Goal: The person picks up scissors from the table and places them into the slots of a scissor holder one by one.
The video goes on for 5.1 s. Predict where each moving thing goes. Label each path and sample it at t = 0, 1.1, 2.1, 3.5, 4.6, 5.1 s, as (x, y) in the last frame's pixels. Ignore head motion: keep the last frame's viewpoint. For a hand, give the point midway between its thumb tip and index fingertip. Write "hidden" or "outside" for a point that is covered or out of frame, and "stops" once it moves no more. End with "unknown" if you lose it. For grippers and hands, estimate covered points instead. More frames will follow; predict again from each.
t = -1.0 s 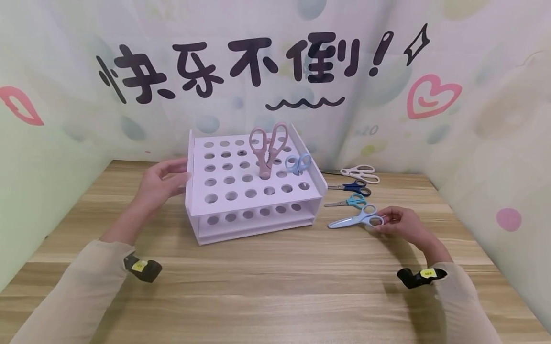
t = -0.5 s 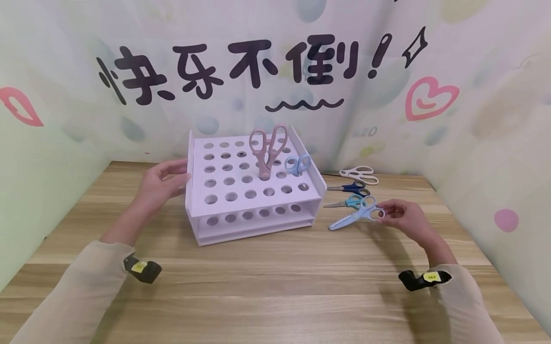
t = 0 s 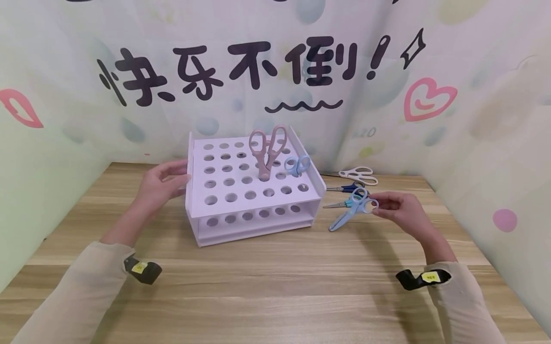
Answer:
light blue scissors with blade cover: (354, 209) (340, 202) (333, 194) (271, 170) (252, 157) (241, 158)
right hand: (369, 204) (349, 195) (344, 188) (280, 160) (261, 144) (251, 144)

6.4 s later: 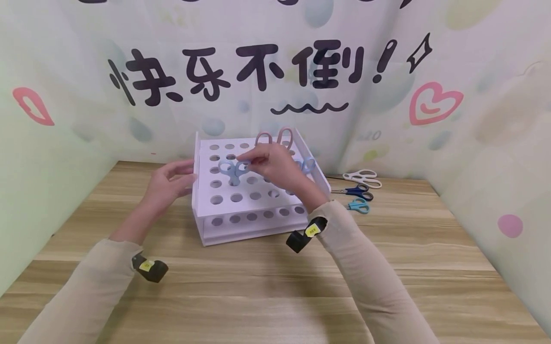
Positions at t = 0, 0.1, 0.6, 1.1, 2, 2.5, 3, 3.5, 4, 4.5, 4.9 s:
right hand: (243, 164) (242, 166) (242, 170) (242, 171) (244, 171) (251, 171) (266, 174) (294, 170) (316, 171) (334, 183) (347, 190)

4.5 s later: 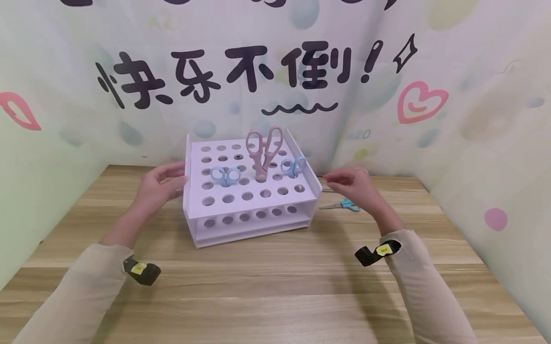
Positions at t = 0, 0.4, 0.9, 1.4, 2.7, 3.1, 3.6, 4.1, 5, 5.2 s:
teal-handled scissors: (343, 204) (343, 204) (343, 204) (343, 204) (342, 203) (342, 203) (344, 202) (347, 200) (346, 194) (345, 193)
right hand: (325, 182) (338, 189) (348, 195) (353, 200) (355, 206) (354, 206) (356, 205) (359, 201) (360, 192) (358, 190)

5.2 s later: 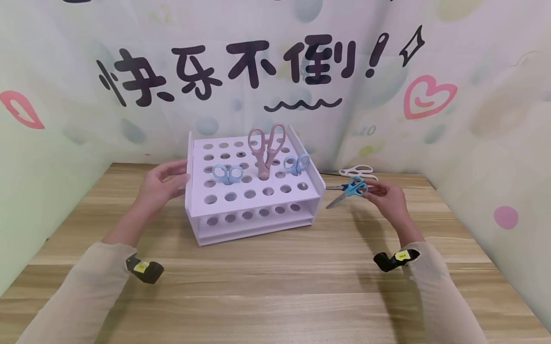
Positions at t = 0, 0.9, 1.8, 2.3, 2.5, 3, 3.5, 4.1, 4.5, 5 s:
teal-handled scissors: (349, 191) (343, 188) (338, 182) (329, 181) (325, 177) (314, 168) (309, 163) (307, 173) (306, 175) (303, 177)
right hand: (363, 188) (354, 180) (347, 169) (337, 166) (335, 161) (326, 151) (320, 149) (318, 160) (316, 163) (313, 167)

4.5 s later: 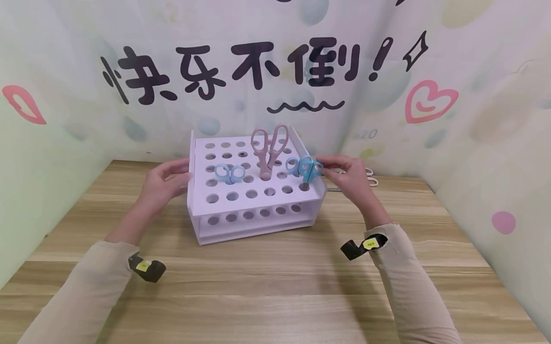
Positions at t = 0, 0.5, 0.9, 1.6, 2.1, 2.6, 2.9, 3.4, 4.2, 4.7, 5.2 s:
right hand: (318, 165) (315, 169) (315, 170) (313, 171) (311, 176) (313, 176) (321, 172) (344, 181) (368, 193) stops

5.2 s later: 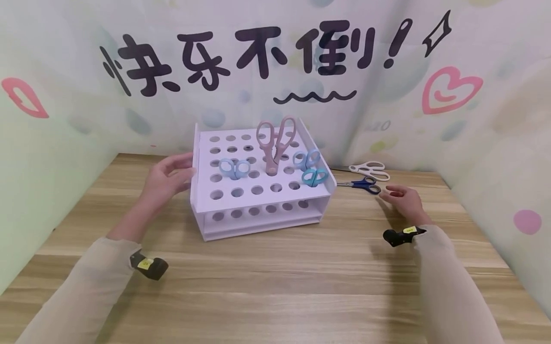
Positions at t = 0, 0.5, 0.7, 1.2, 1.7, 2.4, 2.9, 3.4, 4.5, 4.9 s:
navy-handled scissors: (358, 184) (358, 184) (357, 182) (357, 182) (358, 182) (362, 183) (368, 184) (370, 184) (368, 183) (370, 188)
right hand: (382, 190) (376, 190) (374, 190) (372, 188) (371, 189) (374, 184) (380, 181) (382, 179) (373, 165) (368, 165)

